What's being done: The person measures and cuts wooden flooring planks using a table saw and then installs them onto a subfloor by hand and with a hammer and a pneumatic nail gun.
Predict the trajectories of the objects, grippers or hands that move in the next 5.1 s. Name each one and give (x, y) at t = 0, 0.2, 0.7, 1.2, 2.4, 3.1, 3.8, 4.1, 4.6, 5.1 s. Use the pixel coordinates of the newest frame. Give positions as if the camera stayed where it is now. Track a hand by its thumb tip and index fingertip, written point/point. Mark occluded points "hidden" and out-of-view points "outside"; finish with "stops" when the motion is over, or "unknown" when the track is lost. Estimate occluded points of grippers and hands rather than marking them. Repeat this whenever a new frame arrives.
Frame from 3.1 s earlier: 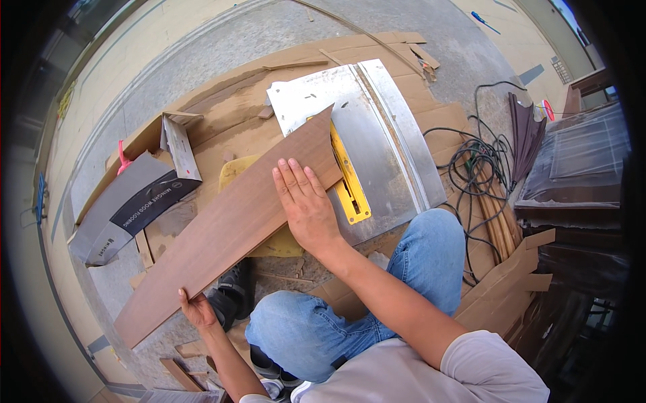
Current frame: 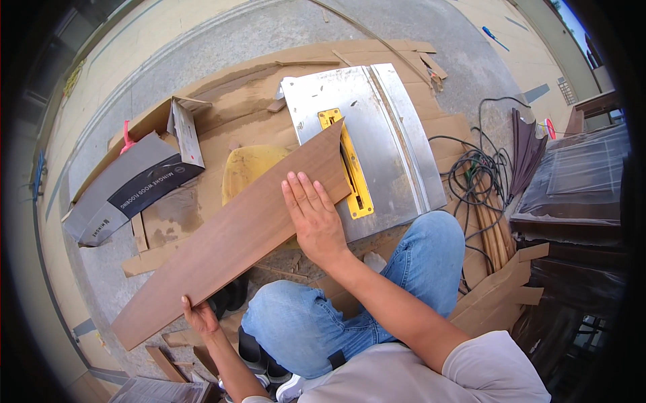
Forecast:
brown wooden flooring plank: (242, 232) (242, 231) (242, 227) (241, 222) (238, 213) (239, 215) (240, 220) (240, 224) (242, 226) (241, 230)

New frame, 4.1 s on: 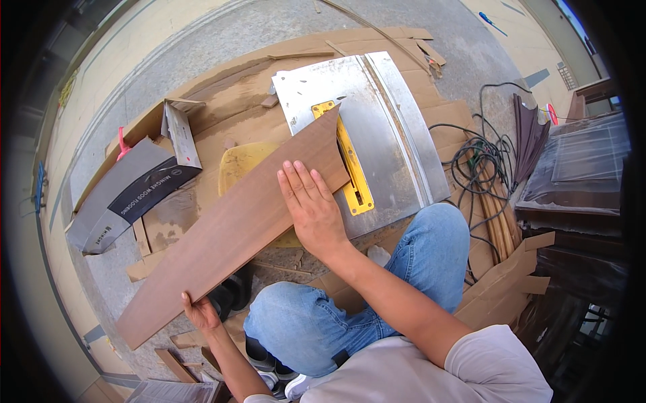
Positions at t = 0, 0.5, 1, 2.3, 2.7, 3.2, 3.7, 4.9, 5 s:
brown wooden flooring plank: (239, 224) (241, 227) (241, 231) (242, 233) (242, 231) (242, 231) (241, 231) (242, 238) (241, 241)

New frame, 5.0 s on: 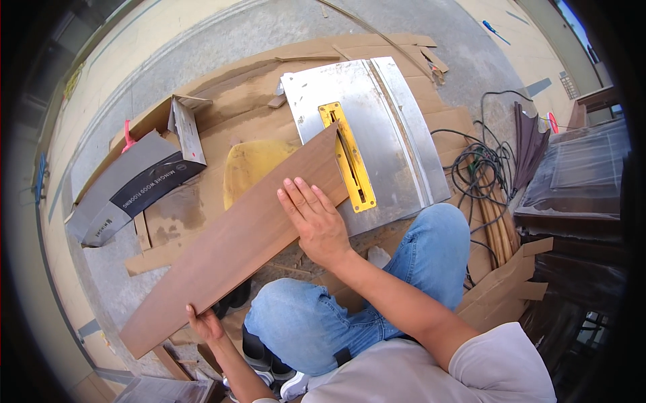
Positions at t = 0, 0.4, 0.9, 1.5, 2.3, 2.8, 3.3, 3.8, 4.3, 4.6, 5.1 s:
brown wooden flooring plank: (243, 237) (246, 246) (240, 251) (164, 277) (364, 49) (388, 111) (401, 112) (359, 114) (357, 121) (358, 127) (329, 135)
left hand: (187, 307)/(185, 293) (189, 316)/(187, 302) (187, 323)/(184, 308) (86, 331)/(80, 305) (352, 125)/(309, 103) (384, 196)/(335, 152) (392, 262)/(323, 198) (382, 309)/(317, 231) (385, 315)/(312, 239) (389, 322)/(312, 244) (373, 319)/(300, 255)
right hand: (303, 218)/(286, 191) (306, 225)/(290, 197) (297, 226)/(283, 197) (220, 249)/(220, 179) (374, 38)/(369, 62) (412, 92)/(396, 113) (436, 51)/(407, 76) (407, 41)/(376, 22) (393, 51)/(372, 41) (392, 57)/(369, 44) (353, 84)/(352, 101)

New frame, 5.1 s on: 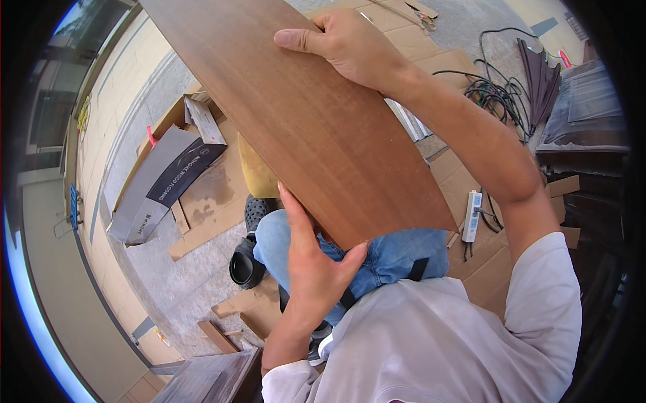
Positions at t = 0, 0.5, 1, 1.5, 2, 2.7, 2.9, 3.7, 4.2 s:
brown wooden flooring plank: (277, 84) (270, 94) (251, 122) (230, 171) (174, 131) outside outside outside (265, 113)
left hand: (364, 241)/(283, 181) (369, 254)/(279, 187) (161, 132)/(176, 110) (141, 161)/(156, 144) (123, 141)/(124, 119) (476, 70)/(437, 10) (458, 56)/(440, 14) unknown
right hand: (279, 44)/(299, 56) (264, 56)/(293, 64) (244, 88)/(267, 88) (215, 149)/(253, 136) (206, 147)/(233, 123) unknown

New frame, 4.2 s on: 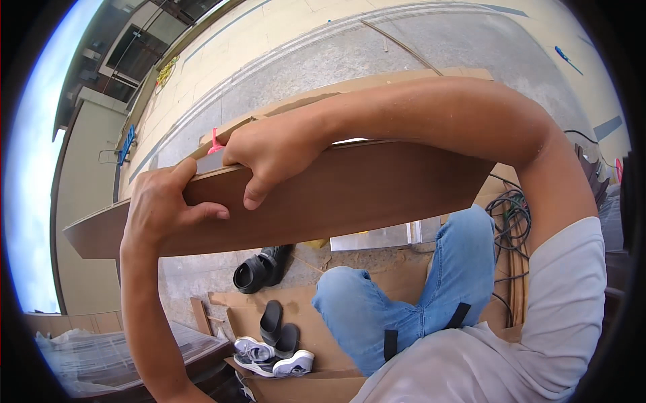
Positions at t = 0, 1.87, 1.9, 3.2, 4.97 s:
brown wooden flooring plank: (273, 207) (286, 249) (286, 249) (261, 246) (296, 253)
left hand: (227, 209)/(188, 185) (245, 283)/(247, 292) (245, 281)/(246, 291) (236, 242)/(240, 250) (238, 259)/(233, 270)
right hand: (255, 207)/(250, 180) (313, 237)/(302, 217) (312, 236)/(302, 216) (319, 223)/(300, 200) unknown

